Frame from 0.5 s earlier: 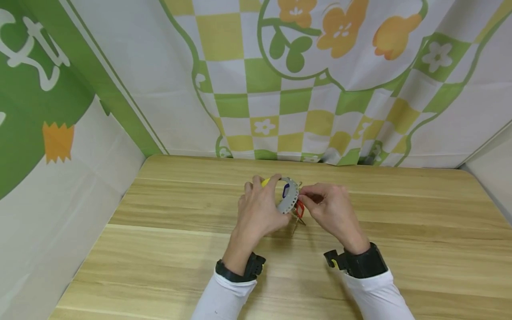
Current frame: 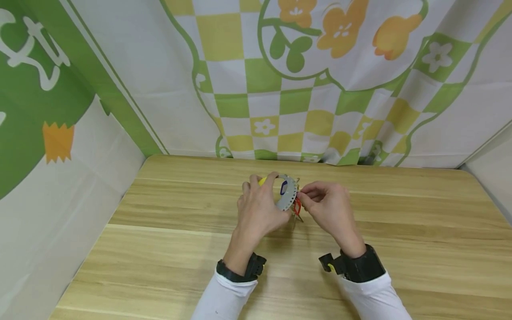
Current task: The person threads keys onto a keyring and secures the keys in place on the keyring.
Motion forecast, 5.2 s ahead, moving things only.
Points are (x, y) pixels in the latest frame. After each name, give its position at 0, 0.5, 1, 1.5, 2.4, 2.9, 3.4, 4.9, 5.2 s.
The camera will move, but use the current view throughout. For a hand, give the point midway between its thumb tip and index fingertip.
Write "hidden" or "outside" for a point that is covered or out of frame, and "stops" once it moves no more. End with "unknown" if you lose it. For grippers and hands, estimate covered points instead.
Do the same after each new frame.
metal key organizer ring with yellow grip and tagged keys: (284, 195) (285, 195) (286, 196) (288, 199) (286, 196) (286, 196) (286, 195) (290, 209) (294, 212)
left hand: (276, 191) (276, 191) (277, 193) (278, 196) (277, 193) (278, 193) (276, 192) (276, 204) (281, 208)

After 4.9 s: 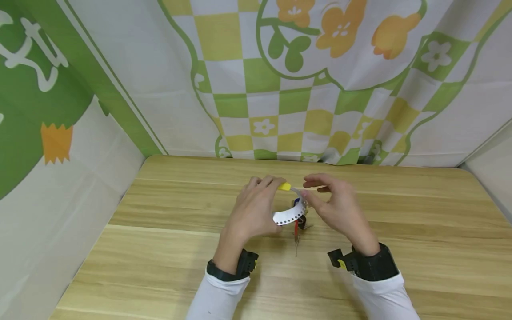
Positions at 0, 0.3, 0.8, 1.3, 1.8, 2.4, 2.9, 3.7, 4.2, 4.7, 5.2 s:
metal key organizer ring with yellow grip and tagged keys: (289, 209) (294, 212) (299, 217) (294, 209) (290, 204) (289, 196) (292, 185) (295, 173) (297, 174) (297, 192) (291, 194)
left hand: (275, 204) (280, 208) (286, 211) (273, 197) (267, 190) (266, 184) (272, 180) (272, 169) (273, 173) (275, 189) (269, 183)
right hand: (296, 185) (296, 185) (297, 187) (300, 189) (300, 189) (302, 190) (305, 184) (309, 174) (313, 176) (310, 192) (305, 191)

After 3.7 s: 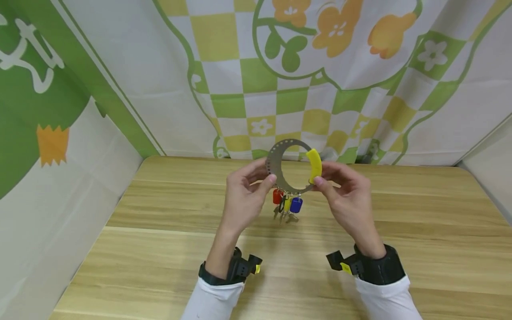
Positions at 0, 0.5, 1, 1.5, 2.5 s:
metal key organizer ring with yellow grip and tagged keys: (293, 172) (294, 174) (294, 192) (289, 194) (289, 198)
left hand: (269, 169) (271, 173) (273, 189) (267, 184) (270, 192)
right hand: (307, 174) (310, 175) (307, 192) (303, 190) (297, 193)

